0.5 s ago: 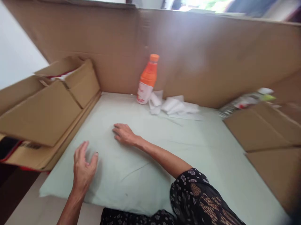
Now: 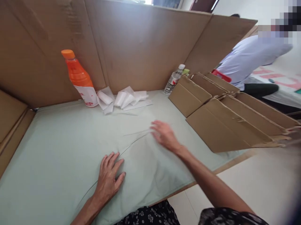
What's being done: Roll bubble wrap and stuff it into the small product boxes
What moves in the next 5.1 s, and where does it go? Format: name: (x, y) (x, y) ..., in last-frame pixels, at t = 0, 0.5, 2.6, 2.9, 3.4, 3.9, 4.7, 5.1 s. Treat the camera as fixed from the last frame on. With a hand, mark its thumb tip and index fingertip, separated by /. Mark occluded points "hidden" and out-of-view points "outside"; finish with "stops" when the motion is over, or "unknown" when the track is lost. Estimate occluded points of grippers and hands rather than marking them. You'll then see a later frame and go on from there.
small cardboard box with red snack packets: hidden hidden (115, 143) (82, 127) (85, 111) (83, 112) (82, 109) (82, 109)
bubble wrap strip: (105, 98) (105, 98) (105, 98) (105, 98) (112, 97) (118, 96) (125, 95) (123, 144)
left hand: (121, 171)/(124, 161) (128, 173)/(132, 162) (94, 169)/(92, 170) (72, 148)/(66, 144) (77, 129)/(71, 126) (78, 130)/(72, 129) (78, 136)/(66, 128) (114, 154)/(102, 132)
right hand: (153, 132)/(150, 128) (132, 108)/(129, 107) (137, 152)/(137, 148) (114, 142)/(112, 127) (115, 114)/(111, 108) (117, 107)/(115, 108) (132, 93)/(132, 95) (132, 138)/(133, 141)

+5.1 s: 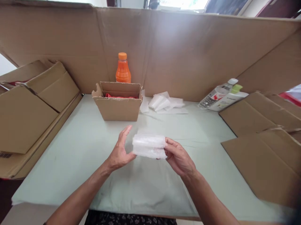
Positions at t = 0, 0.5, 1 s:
bubble wrap strip: (149, 145) (138, 169) (138, 172)
left hand: (138, 151)/(132, 127) (135, 162)/(134, 155) (132, 183)/(133, 177)
right hand: (162, 143)/(161, 146) (162, 152)/(160, 144) (150, 134)/(148, 130)

